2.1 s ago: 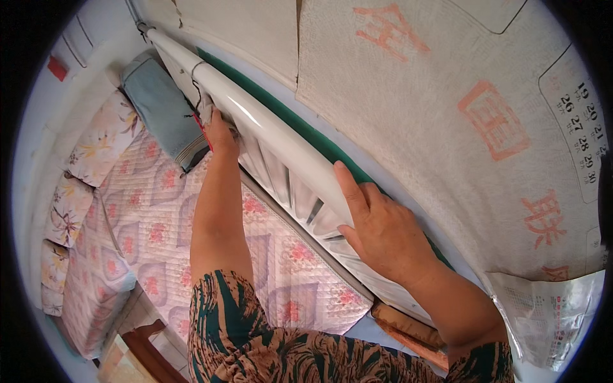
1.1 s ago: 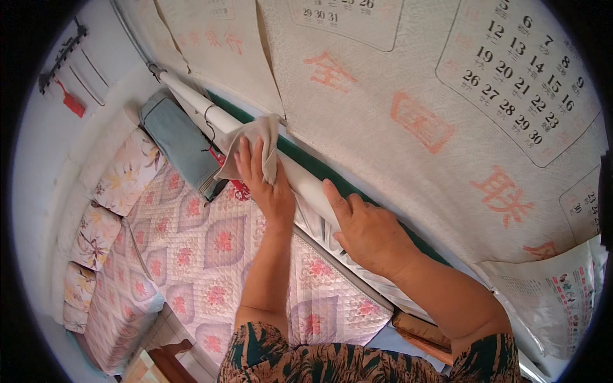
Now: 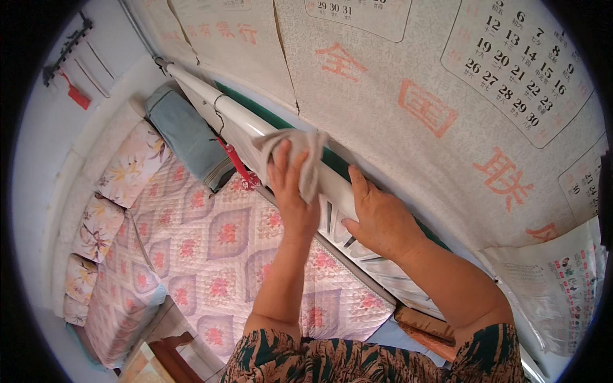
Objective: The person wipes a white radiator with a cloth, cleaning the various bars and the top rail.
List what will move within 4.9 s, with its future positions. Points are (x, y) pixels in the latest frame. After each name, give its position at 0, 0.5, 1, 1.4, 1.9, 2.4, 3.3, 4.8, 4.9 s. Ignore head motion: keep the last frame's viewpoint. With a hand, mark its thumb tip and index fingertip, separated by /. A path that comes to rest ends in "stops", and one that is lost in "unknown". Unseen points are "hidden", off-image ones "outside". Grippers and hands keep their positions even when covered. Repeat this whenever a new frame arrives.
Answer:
light grey cleaning cloth: (293, 158) (238, 113) (273, 141) (295, 149) (287, 149) (305, 169) (400, 242) (405, 244) (419, 265)
left hand: (311, 176)/(308, 153) (252, 117)/(249, 105) (293, 159)/(294, 138) (317, 165)/(316, 147) (306, 161)/(306, 144) (326, 182)/(326, 160) (408, 268)/(426, 244) (414, 270)/(433, 243) (423, 283)/(447, 262)
right hand: (351, 217)/(359, 167) (349, 221)/(355, 175) (343, 218)/(353, 173) (351, 217)/(352, 178) (491, 342)/(510, 326) (487, 345)/(503, 334) (490, 345)/(505, 333) (493, 337)/(509, 327) (493, 335)/(508, 324)

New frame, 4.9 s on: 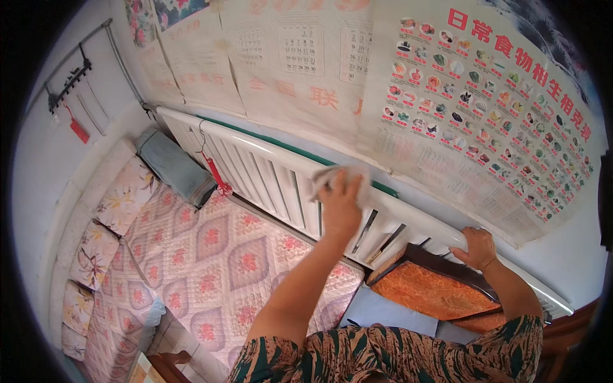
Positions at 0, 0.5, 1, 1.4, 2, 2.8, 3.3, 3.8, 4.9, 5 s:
light grey cleaning cloth: (340, 186) (351, 278) (343, 303) (406, 199) (428, 217) (349, 178) (321, 167) (399, 201) (333, 219) (337, 228)
left hand: (351, 201)/(359, 178) (348, 275)/(347, 266) (294, 298)/(300, 295) (277, 348)/(279, 347) (270, 367)/(272, 367) (275, 365)/(276, 364) (277, 367)/(279, 367) (273, 360)/(274, 360) outside/(276, 382) outside
right hand: (452, 250)/(465, 238) (416, 278)/(429, 238) (338, 298)/(336, 285) (431, 215)/(415, 196) (428, 241)/(434, 215) (345, 195)/(349, 173) (322, 183)/(323, 159) (408, 221)/(401, 199) (335, 229)/(333, 226) (339, 235)/(337, 233)

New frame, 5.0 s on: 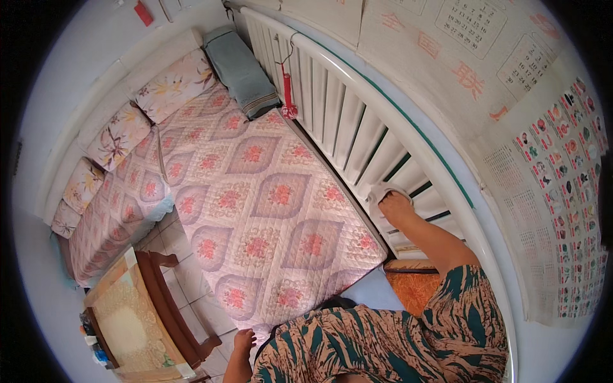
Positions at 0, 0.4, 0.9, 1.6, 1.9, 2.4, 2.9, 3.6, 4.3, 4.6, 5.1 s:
light grey cleaning cloth: (387, 202) (385, 166) (451, 192) (388, 113) (418, 151) (487, 260) (485, 257) (487, 259) (469, 303) (381, 363) outside
left hand: (251, 330)/(253, 328) (255, 318)/(256, 318) (257, 303)/(258, 303) (258, 313)/(259, 312) (256, 315)/(259, 314) (260, 293)/(262, 293) (236, 320)/(237, 322) (252, 323)/(254, 324) (241, 343)/(243, 341) (237, 355)/(238, 353) (239, 348)/(240, 344)
right hand: (386, 211)/(384, 208) (386, 180)/(381, 169) (451, 212)/(459, 183) (391, 133)/(390, 101) (421, 173)/(434, 142) (480, 275)/(502, 254) (478, 275)/(501, 251) (483, 272)/(501, 256) (466, 317)/(474, 299) (384, 364)/(386, 357) outside/(372, 380)

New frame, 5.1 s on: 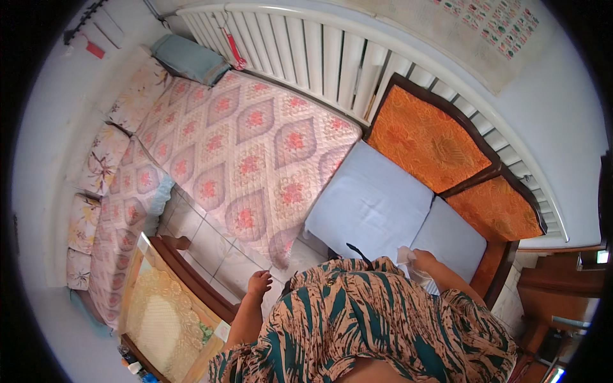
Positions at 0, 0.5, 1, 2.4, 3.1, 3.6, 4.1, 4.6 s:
light grey cleaning cloth: (412, 265) (378, 257) (355, 250) (304, 274) (258, 252) (239, 222) (217, 210) (205, 217)
left hand: (267, 273)/(268, 271) (258, 314)/(259, 314) (251, 307)/(248, 308) (197, 246)/(201, 248) (179, 205)/(181, 206) (168, 212)/(171, 213) (158, 188)/(161, 190) (155, 175)/(158, 177)
right hand: (411, 262)/(412, 256) (375, 256)/(374, 249) (353, 250)/(352, 242) (301, 278)/(310, 278) (251, 257)/(261, 257) (235, 222)/(244, 220) (213, 207)/(222, 207) (200, 218)/(207, 216)

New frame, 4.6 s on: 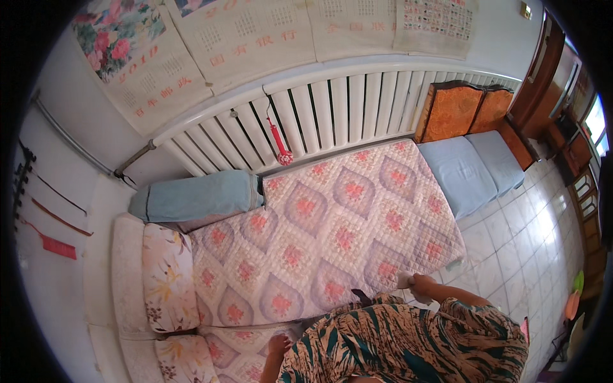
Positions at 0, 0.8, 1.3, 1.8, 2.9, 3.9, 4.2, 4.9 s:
light grey cleaning cloth: (411, 284) (383, 270) (382, 269) (371, 244) (319, 88) (259, 96) (300, 82) (312, 82)
left hand: (285, 336)/(288, 336) (274, 329)/(277, 329) (230, 295)/(232, 296) (252, 323)/(256, 323) (247, 288)/(250, 290) (249, 274)/(250, 279) (229, 235)/(229, 239) (238, 120)/(232, 110)
right hand: (410, 289)/(409, 283) (380, 273)/(384, 266) (379, 274)/(387, 268) (369, 245)/(377, 242) (318, 98)/(324, 87) (261, 107)/(249, 92) (307, 92)/(296, 79) (318, 92)/(308, 74)

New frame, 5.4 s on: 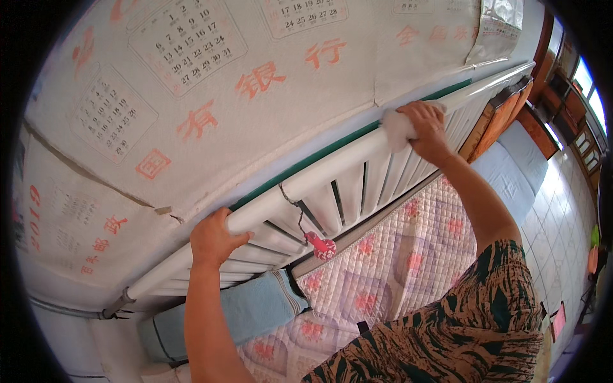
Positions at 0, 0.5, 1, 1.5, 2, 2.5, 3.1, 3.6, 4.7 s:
light grey cleaning cloth: (406, 124) (311, 178) (264, 207) (256, 206) (253, 215) (259, 218) (189, 262) (231, 230) (222, 236)
left hand: (250, 236)/(229, 217) (252, 235)/(234, 217) (238, 222)/(232, 212) (225, 231)/(206, 204) (271, 202)/(245, 180) (270, 228)/(251, 199) (201, 268)/(177, 250) (258, 231)/(234, 214) (246, 229)/(221, 214)
right hand: (409, 134)/(401, 111) (317, 190)/(297, 165) (260, 217)/(240, 198) (257, 222)/(237, 202) (287, 217)/(256, 193) (330, 187)/(319, 163) (325, 195)/(319, 169) stops

